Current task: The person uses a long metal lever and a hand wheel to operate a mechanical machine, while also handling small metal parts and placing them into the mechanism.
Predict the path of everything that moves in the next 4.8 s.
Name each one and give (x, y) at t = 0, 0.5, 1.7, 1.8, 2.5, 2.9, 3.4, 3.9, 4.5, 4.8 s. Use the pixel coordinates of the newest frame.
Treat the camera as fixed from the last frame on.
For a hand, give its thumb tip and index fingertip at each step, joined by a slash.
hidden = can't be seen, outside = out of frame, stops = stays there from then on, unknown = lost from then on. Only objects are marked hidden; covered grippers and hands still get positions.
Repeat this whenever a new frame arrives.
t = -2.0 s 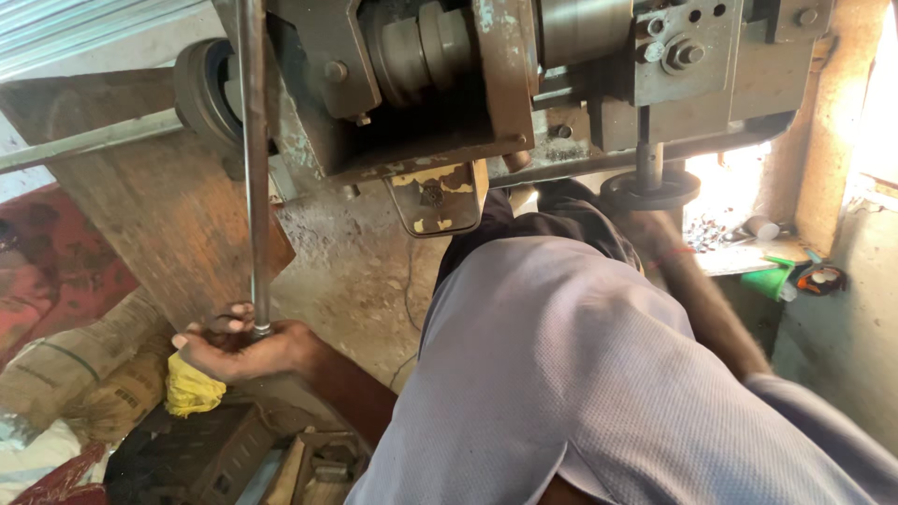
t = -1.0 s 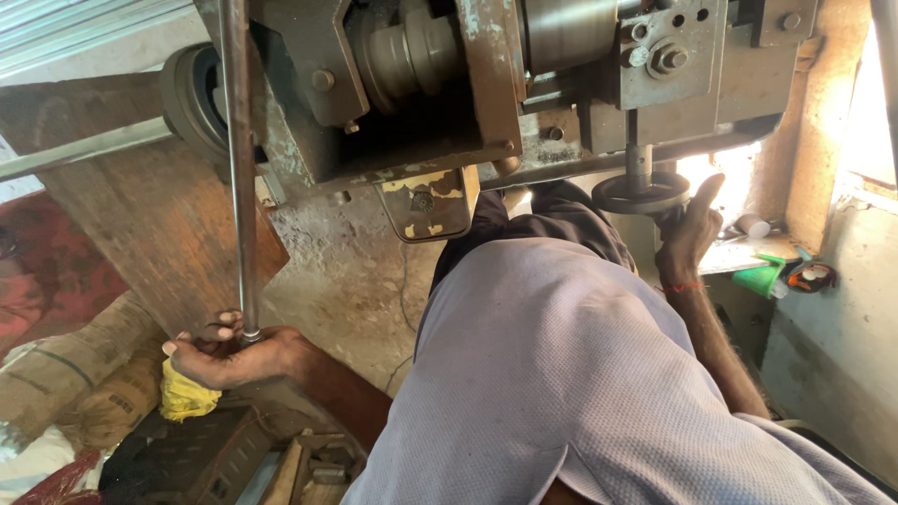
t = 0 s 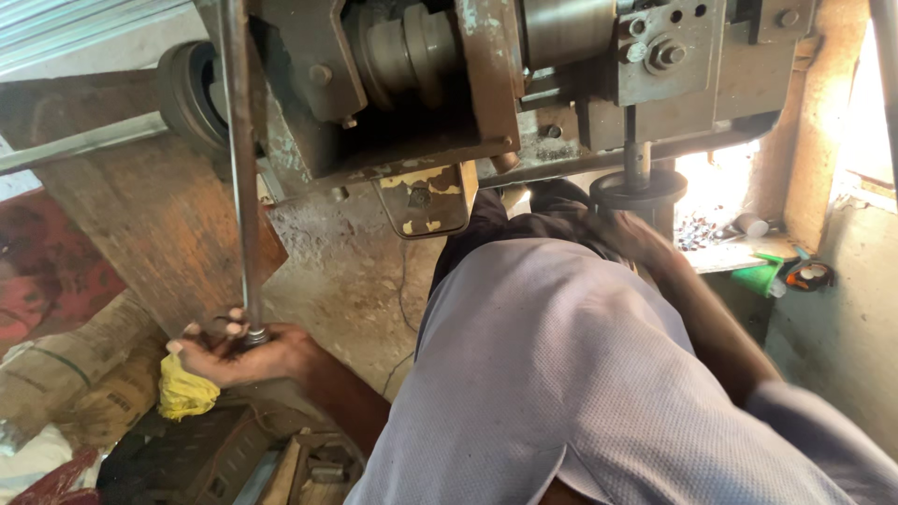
left hand: (179, 349)/(194, 331) (171, 353)/(193, 334) (175, 355)/(198, 343) (180, 354)/(195, 339) (180, 351)/(200, 334) (178, 351)/(194, 335) (241, 321)/(204, 346) (210, 363)/(219, 338) (173, 355)/(201, 346) (182, 355)/(209, 344)
right hand: (604, 211)/(605, 218) (603, 217)/(599, 225) (623, 209)/(611, 225) (663, 194)/(643, 206) (728, 165)/(673, 204) (589, 204)/(594, 204) (609, 200)/(606, 192) (602, 200)/(600, 196) (646, 193)/(637, 188) (664, 196)/(653, 198)

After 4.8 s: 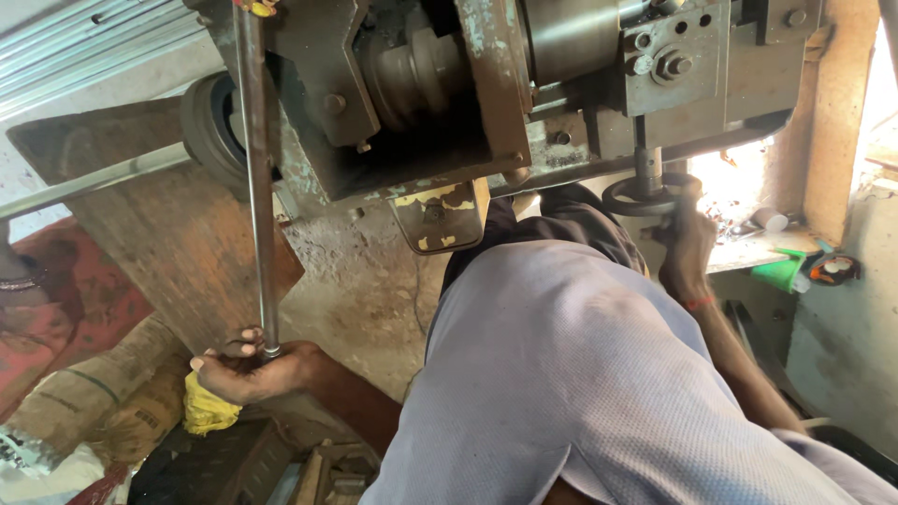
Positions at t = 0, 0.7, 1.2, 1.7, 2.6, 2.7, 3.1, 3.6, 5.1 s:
left hand: (200, 369)/(226, 358) (203, 370)/(216, 346) (193, 365)/(213, 348) (264, 340)/(234, 366) (202, 371)/(221, 359) (199, 371)/(220, 362) (198, 367)/(217, 354) (200, 365)/(222, 355) (218, 383)/(241, 352)
right hand: (670, 199)/(659, 200) (743, 165)/(677, 192) (612, 202)/(607, 201) (631, 197)/(615, 189) (655, 225)/(640, 233) (672, 205)/(656, 198) (676, 203)/(653, 213) (735, 178)/(676, 205) (597, 213)/(590, 196)

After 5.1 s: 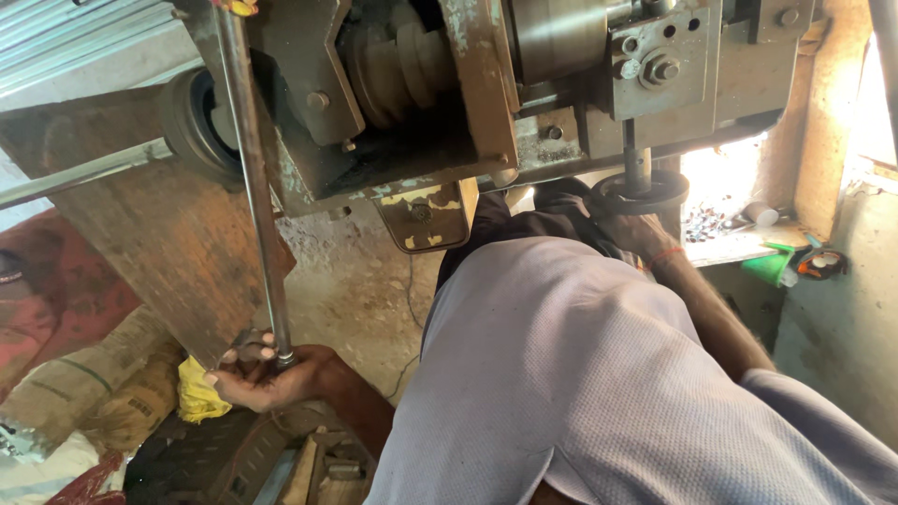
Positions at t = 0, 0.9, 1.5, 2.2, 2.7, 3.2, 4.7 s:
long steel lever: (257, 185) (244, 184) (245, 184) (242, 180) (244, 181) (238, 185) (283, 221)
metal hand wheel: (640, 191) (646, 191) (645, 193) (648, 189) (648, 188) (636, 196) (582, 369)
left hand: (211, 383)/(234, 352) (180, 374)/(207, 361) (183, 369)/(209, 357) (185, 369)/(208, 355) (186, 368)/(211, 355) (186, 363)/(205, 349) (334, 319)/(301, 291)
right hand: (594, 209)/(587, 192) (661, 190)/(647, 187) (699, 185)/(665, 181) (741, 174)/(683, 214) (642, 198)/(635, 213) (607, 223)/(601, 231) unknown

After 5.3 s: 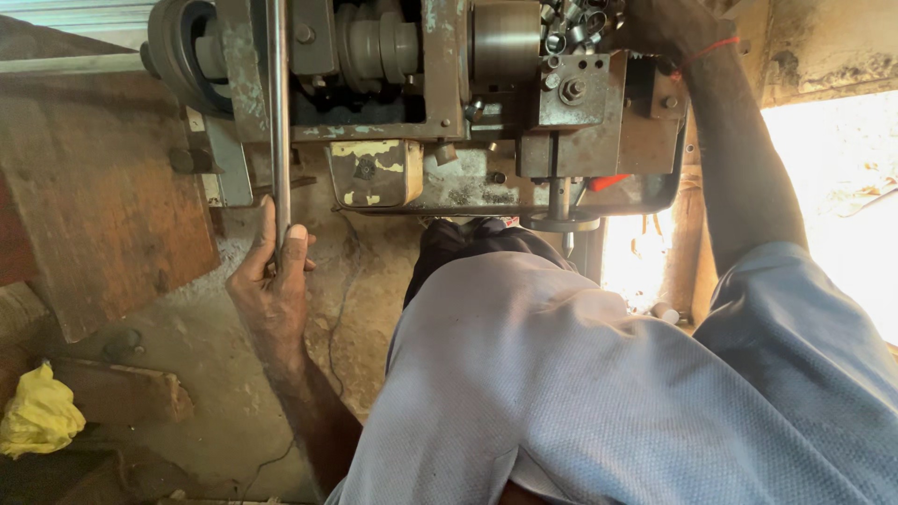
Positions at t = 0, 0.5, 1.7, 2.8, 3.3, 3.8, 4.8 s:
long steel lever: (279, 119) (279, 109) (287, 115) (290, 120) (286, 120) (279, 105) (287, 101)
right hand: (598, 46)/(609, 20) (590, 25)/(604, 4) (583, 26)/(585, 5) outside outside outside outside/(603, 12)

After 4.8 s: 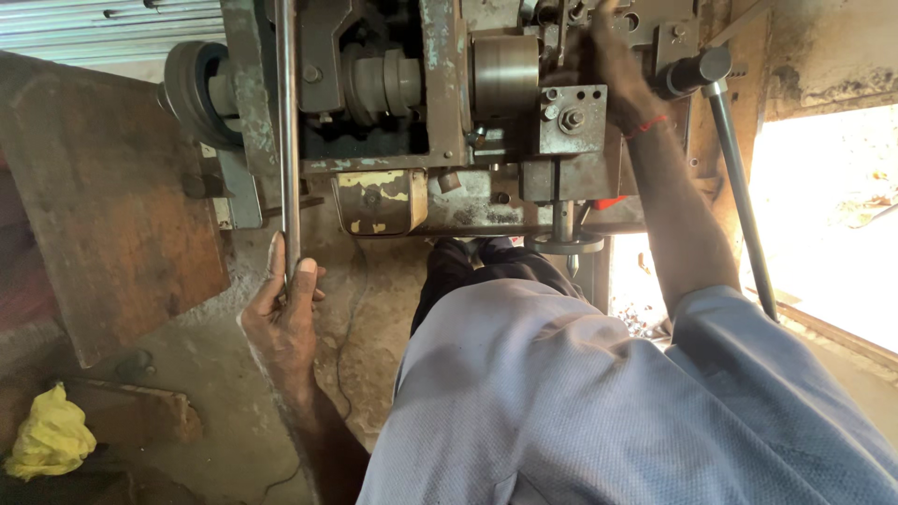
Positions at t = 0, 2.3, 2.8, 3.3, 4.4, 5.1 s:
long steel lever: (289, 143) (285, 158) (281, 154) (288, 157) (305, 148) (365, 149)
left hand: (309, 264)/(278, 238) (306, 273)/(276, 248) (304, 280)/(276, 251) (308, 274)/(277, 245) (318, 251)/(299, 229) (378, 253)/(367, 227)
right hand: (622, 0)/(584, 57) (624, 16)/(616, 22) (683, 36)/(685, 32) (619, 55)/(626, 54) (491, 180)/(492, 151) (525, 242)/(521, 231)

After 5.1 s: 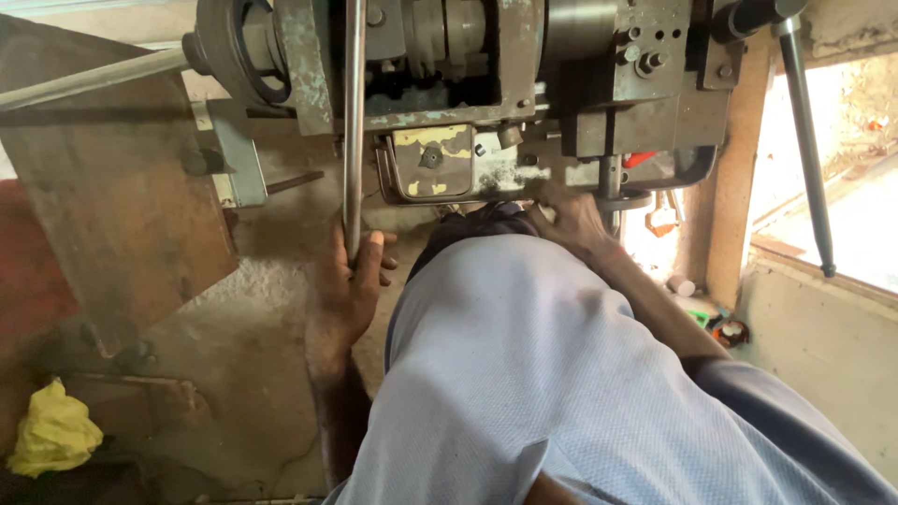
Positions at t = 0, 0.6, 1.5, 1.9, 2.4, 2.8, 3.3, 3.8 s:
long steel lever: (354, 119) (384, 129) (312, 149) (263, 183) (207, 179) (203, 164) (166, 153) (158, 146)
metal hand wheel: (617, 199) (617, 199) (580, 217) (538, 217) (504, 234) (514, 233) (524, 182) (539, 88)
left hand: (376, 235)/(363, 205) (395, 259)/(390, 199) (330, 267)/(291, 250) (213, 319)/(237, 305) (144, 335)/(173, 328) (124, 315)/(143, 301) (82, 344)/(83, 318) (59, 350)/(85, 335)
right hand: (535, 207)/(531, 195) (599, 294)/(598, 282) (586, 211)/(592, 201) (547, 200)/(547, 201) (530, 215)/(536, 207) (529, 213)/(538, 207) (518, 210)/(535, 206) (509, 203)/(518, 202)

